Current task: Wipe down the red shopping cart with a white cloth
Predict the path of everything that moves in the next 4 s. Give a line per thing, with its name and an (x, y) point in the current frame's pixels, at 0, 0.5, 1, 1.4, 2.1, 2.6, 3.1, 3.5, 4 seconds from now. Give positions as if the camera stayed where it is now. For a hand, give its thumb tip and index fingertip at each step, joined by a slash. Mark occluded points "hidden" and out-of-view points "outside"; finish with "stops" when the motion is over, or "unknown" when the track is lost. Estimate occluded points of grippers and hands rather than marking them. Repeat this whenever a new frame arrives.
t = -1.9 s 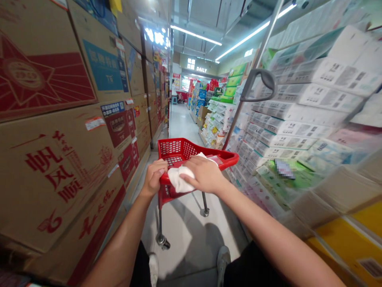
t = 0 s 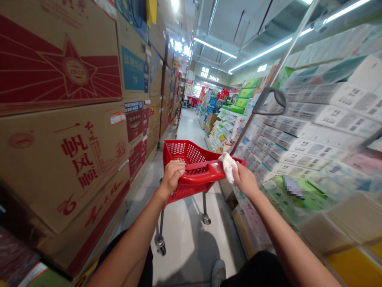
red shopping cart: (192, 169) (195, 170) (193, 173) (201, 172) (211, 181) (210, 179) (210, 180) (206, 184) (202, 179)
white cloth: (229, 167) (213, 173) (223, 167) (205, 174) (239, 188) (233, 193) (204, 179) (215, 186) (199, 183)
left hand: (182, 171)/(178, 178) (178, 170)/(175, 177) (164, 164)/(171, 170) (188, 177)/(194, 170) (196, 172)/(198, 166) (204, 183)/(200, 187) (189, 178)/(190, 178) (183, 171)/(174, 179) (172, 161)/(166, 171)
right hand: (232, 168)/(229, 163) (220, 173)/(215, 166) (229, 165)/(227, 167) (214, 175)/(214, 180) (246, 191)/(240, 197) (240, 196)/(235, 204) (212, 180)/(205, 182) (220, 186)/(216, 186) (205, 180)/(203, 184)

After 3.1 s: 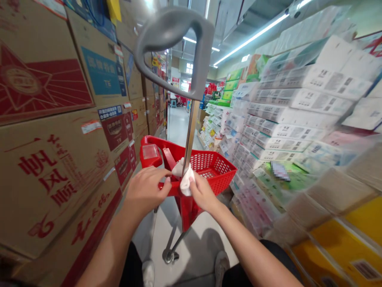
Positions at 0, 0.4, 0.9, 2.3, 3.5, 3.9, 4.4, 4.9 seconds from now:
red shopping cart: (191, 177) (189, 181) (187, 177) (181, 184) hidden (191, 180) stops
white cloth: (186, 177) (202, 181) (185, 181) (193, 189) (223, 185) (186, 187) (225, 188) (187, 188)
left hand: (168, 179)/(171, 178) (163, 172)/(155, 181) (151, 163)/(147, 174) (142, 170)/(137, 182) unknown
right hand: (193, 177)/(187, 179) (206, 181)/(204, 181) (191, 177)/(190, 181) (199, 185)/(199, 190) (227, 181)/(227, 187) (192, 182)/(188, 184) (227, 183)/(228, 190) (193, 182)/(195, 188)

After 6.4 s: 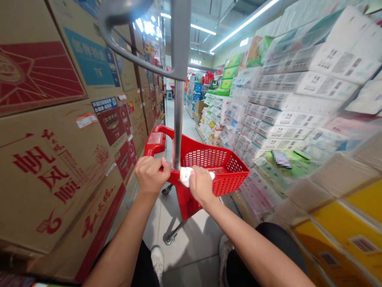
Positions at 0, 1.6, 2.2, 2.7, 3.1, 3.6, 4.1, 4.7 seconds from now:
red shopping cart: (198, 169) (190, 172) (192, 170) (190, 173) (193, 172) (196, 171) (202, 170) (205, 170)
white cloth: (187, 176) (225, 176) (186, 176) (226, 175) (185, 178) (220, 178) (201, 178) (201, 177)
left hand: (162, 161)/(160, 173) (147, 162)/(142, 173) (156, 160)/(152, 171) (153, 160)/(150, 172) (152, 161)/(149, 172) (155, 159)/(151, 172) (157, 161)/(156, 172) (161, 159)/(158, 172)
right hand: (197, 173)/(195, 176) (228, 171)/(229, 177) (187, 174)/(191, 176) (228, 170)/(228, 177) (185, 179)/(191, 177) (217, 176)/(223, 177) (201, 178)/(206, 178) (201, 176)/(206, 177)

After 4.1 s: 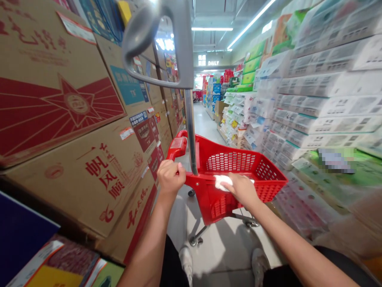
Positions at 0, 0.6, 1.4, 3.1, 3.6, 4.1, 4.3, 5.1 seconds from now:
white cloth: (224, 183) (224, 182) (253, 180) (255, 183) (214, 182) (253, 183) (265, 181) (256, 181)
right hand: (223, 183)/(230, 183) (224, 181)/(229, 182) (256, 174)/(260, 181) (256, 177)/(256, 184) (218, 175)/(215, 179) (255, 177)/(255, 182) (263, 175)/(264, 182) (256, 175)/(258, 181)

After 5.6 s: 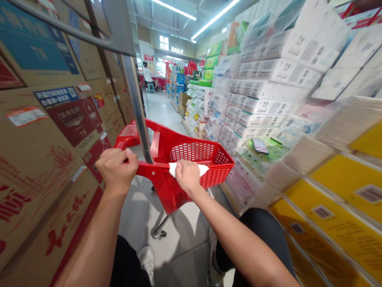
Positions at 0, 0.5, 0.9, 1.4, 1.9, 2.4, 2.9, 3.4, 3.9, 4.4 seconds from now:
red shopping cart: (178, 166) (177, 167) (180, 164) (177, 163) (178, 166) (166, 166) (168, 162) (162, 161) (162, 163) (172, 164)
white cloth: (178, 169) (207, 167) (209, 166) (190, 166) (205, 169) (196, 172) (207, 172) (177, 191) (182, 192) (162, 200)
left hand: (130, 154)/(126, 166) (129, 154)/(123, 165) (134, 150)/(131, 160) (129, 152)/(126, 164) (163, 171)/(165, 165) (183, 174)/(179, 173) (179, 168)/(173, 162) (166, 171)/(158, 157) (158, 171)/(154, 156) unknown
right hand: (179, 164)/(179, 168) (208, 162)/(210, 166) (209, 162)/(208, 167) (194, 163)/(195, 168) (207, 166)/(207, 169) (199, 168)/(202, 172) (211, 169)/(213, 174) (181, 198)/(186, 192) (187, 196)/(192, 189) (164, 206)/(173, 199)

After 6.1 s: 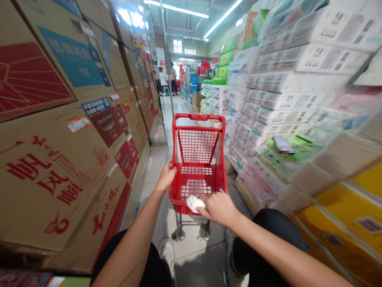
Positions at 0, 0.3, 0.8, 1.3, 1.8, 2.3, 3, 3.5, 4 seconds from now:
white cloth: (196, 203) (181, 204) (194, 204) (176, 197) (202, 203) (176, 202) (176, 203) (212, 201) (208, 202)
right hand: (198, 208)/(205, 203) (180, 211)/(190, 203) (195, 208)/(204, 204) (173, 204)/(182, 199) (202, 208)/(209, 204) (180, 209)/(186, 203) (180, 210)/(182, 201) (215, 205)/(217, 201) (209, 202)/(208, 200)

